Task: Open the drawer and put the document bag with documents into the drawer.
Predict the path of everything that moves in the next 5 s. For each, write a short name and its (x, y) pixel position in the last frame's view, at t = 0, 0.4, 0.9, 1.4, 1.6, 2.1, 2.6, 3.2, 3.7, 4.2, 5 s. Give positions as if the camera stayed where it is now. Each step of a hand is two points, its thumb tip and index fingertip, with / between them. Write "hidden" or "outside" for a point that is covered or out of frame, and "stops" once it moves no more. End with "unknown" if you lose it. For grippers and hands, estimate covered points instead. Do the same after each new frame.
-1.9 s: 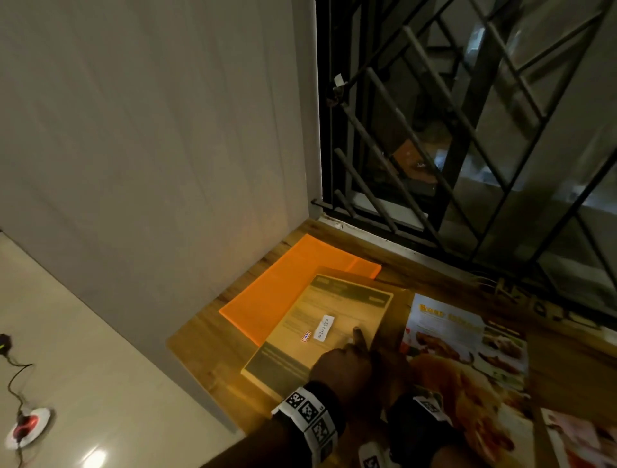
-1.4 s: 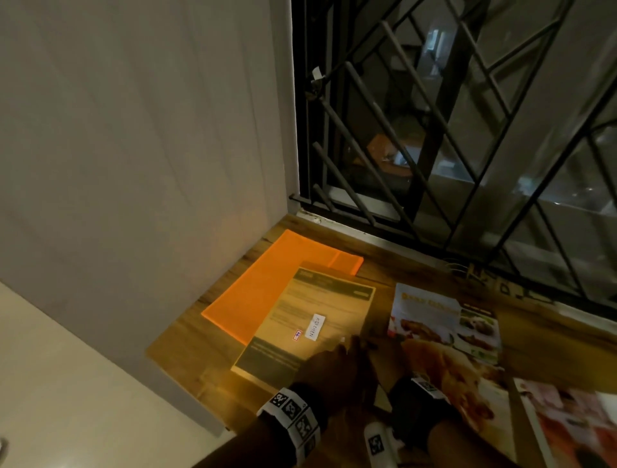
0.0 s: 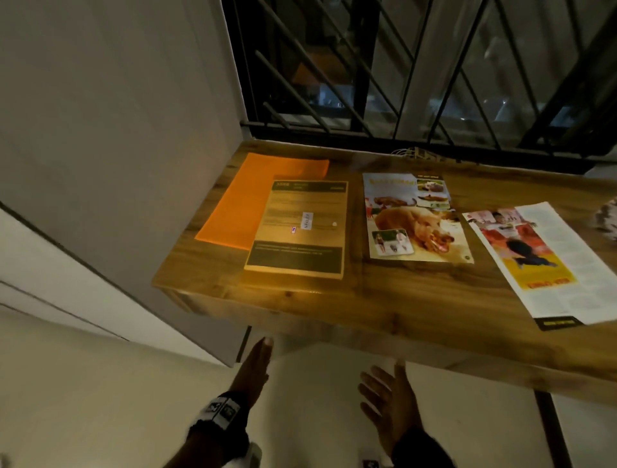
transparent document bag with documents: (302, 227) (302, 227) (302, 227) (302, 227) (302, 227) (302, 227) (302, 227) (298, 221) (297, 222) (308, 302) outside
wooden drawer: (333, 338) (307, 331) (308, 351) (304, 376) (293, 359) stops
left hand: (271, 334)/(267, 332) (242, 309)/(269, 310) (223, 359)/(261, 358) (188, 439)/(234, 438) (207, 459)/(234, 457) (250, 433)/(256, 428) (265, 273)/(266, 262) (267, 270)/(271, 263) (266, 284)/(268, 273) (209, 274)/(207, 255) (151, 438)/(169, 409)
right hand: (395, 359)/(368, 369) (407, 346)/(379, 341) (414, 400)/(375, 388) outside outside (398, 452)/(366, 439) (362, 285)/(356, 284) (321, 247)/(328, 241) (318, 248)/(317, 260) (350, 346)/(358, 324) outside/(357, 467)

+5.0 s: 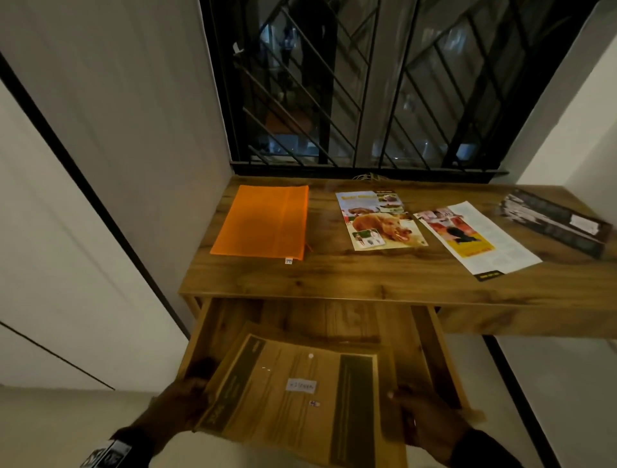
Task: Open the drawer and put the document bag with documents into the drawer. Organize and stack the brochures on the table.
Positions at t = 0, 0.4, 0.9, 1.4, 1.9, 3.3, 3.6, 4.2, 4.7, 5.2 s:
transparent document bag with documents: (301, 394) (313, 350) (321, 337) (329, 324) (329, 324) hidden hidden hidden hidden hidden
wooden drawer: (323, 326) (323, 326) (323, 326) (337, 331) (353, 311) hidden hidden hidden hidden hidden
brochure with pig photo: (379, 220) (379, 220) (379, 220) (379, 220) (379, 220) (379, 220) (378, 217) (378, 218) (378, 218) (376, 237)
left hand: (223, 386)/(226, 372) (246, 354)/(243, 337) unknown
right hand: (385, 396)/(378, 382) (385, 364)/(376, 355) unknown

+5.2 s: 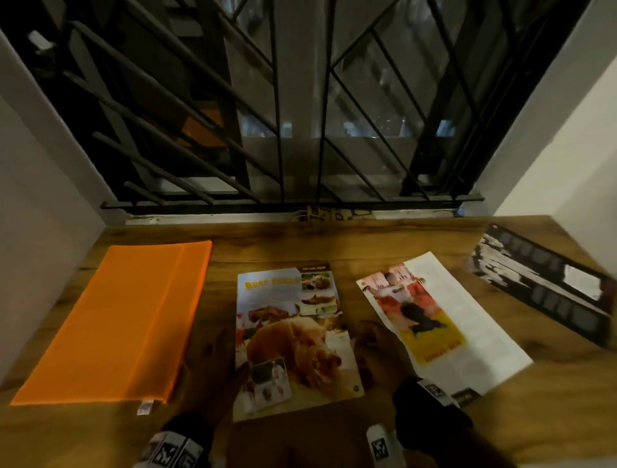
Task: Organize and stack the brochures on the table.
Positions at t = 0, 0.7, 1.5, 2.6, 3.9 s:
white brochure with yellow and red picture: (439, 323) (430, 329) (453, 328) (358, 316) (315, 308)
left hand: (252, 361)/(238, 324) (426, 373)/(401, 327) (450, 297)/(457, 259) (322, 299)/(324, 269) (269, 285)/(273, 279)
right hand: (354, 341)/(354, 325) (470, 342)/(501, 322) (490, 301)/(486, 279) (407, 303)/(409, 296) (355, 289)/(357, 280)

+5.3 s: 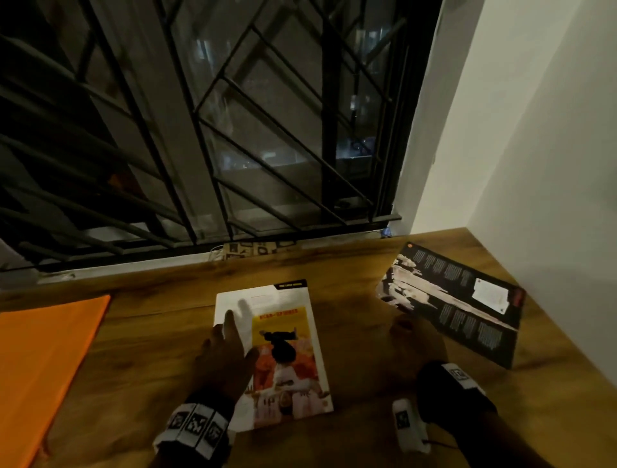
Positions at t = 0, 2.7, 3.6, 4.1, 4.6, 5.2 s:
black brochure with tower picture: (455, 301) (263, 358) (258, 353) (257, 356) (252, 344) (243, 276)
left hand: (260, 344)/(227, 310) (234, 384)/(228, 354) (234, 384)/(231, 349) (234, 379)/(231, 353) (213, 329)/(214, 327) (192, 280)/(202, 268)
right hand: (394, 326)/(398, 320) (306, 345)/(309, 342) (300, 330)/(305, 330) (303, 334)/(298, 338) (301, 333)/(299, 324) (299, 286)/(298, 265)

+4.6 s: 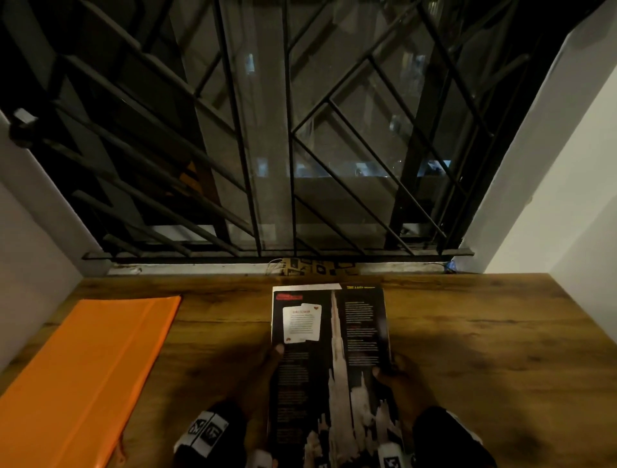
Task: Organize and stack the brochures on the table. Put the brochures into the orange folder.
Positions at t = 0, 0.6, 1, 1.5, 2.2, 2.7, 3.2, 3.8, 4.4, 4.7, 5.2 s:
black brochure with tower picture: (333, 376) (338, 307) (340, 317) (369, 320) (456, 359) (551, 395) (540, 400) (569, 388) stops
orange folder: (87, 378) (87, 378) (87, 378) (87, 378) (87, 378) (87, 378) (87, 378) (87, 378) (87, 378) (74, 382) (126, 402)
left hand: (290, 353)/(287, 349) (283, 302)/(292, 289) (291, 311)/(296, 293) (313, 338)/(314, 323) (448, 378)/(445, 359) (575, 414)/(527, 354) (549, 399)/(514, 362) (382, 393)/(366, 368) (146, 406)/(141, 380) (118, 421)/(123, 390) (167, 421)/(166, 418)
right hand: (374, 369)/(371, 359) (386, 321)/(386, 299) (381, 322)/(380, 306) (393, 349)/(394, 342) (550, 404)/(540, 391) outside outside (443, 392)/(446, 367) (242, 402)/(251, 384) (222, 399)/(230, 385) (168, 381)/(186, 384)

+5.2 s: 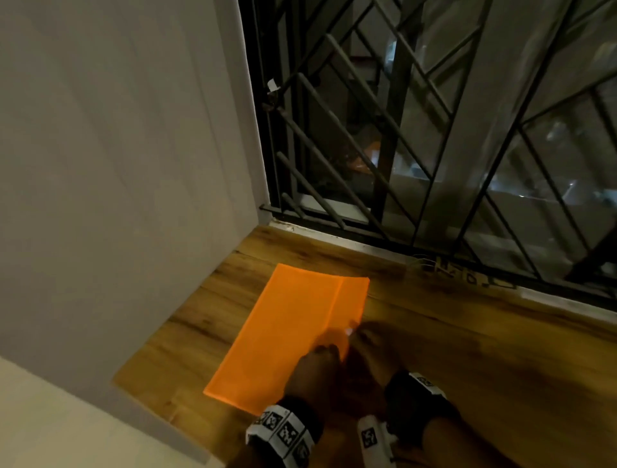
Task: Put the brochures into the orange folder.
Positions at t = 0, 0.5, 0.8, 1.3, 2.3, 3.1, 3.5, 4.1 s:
orange folder: (291, 333) (323, 362) (340, 365) (410, 397) (594, 447) (593, 459) (615, 442) (615, 442)
left hand: (335, 364)/(331, 361) (296, 363)/(282, 325) (292, 354)/(299, 335) (373, 388)/(368, 368) (569, 436)/(535, 378) (576, 442)/(550, 371) outside outside
right hand: (341, 331)/(345, 339) (373, 352)/(371, 340) (400, 347)/(401, 342) (488, 398)/(484, 400) outside outside outside outside

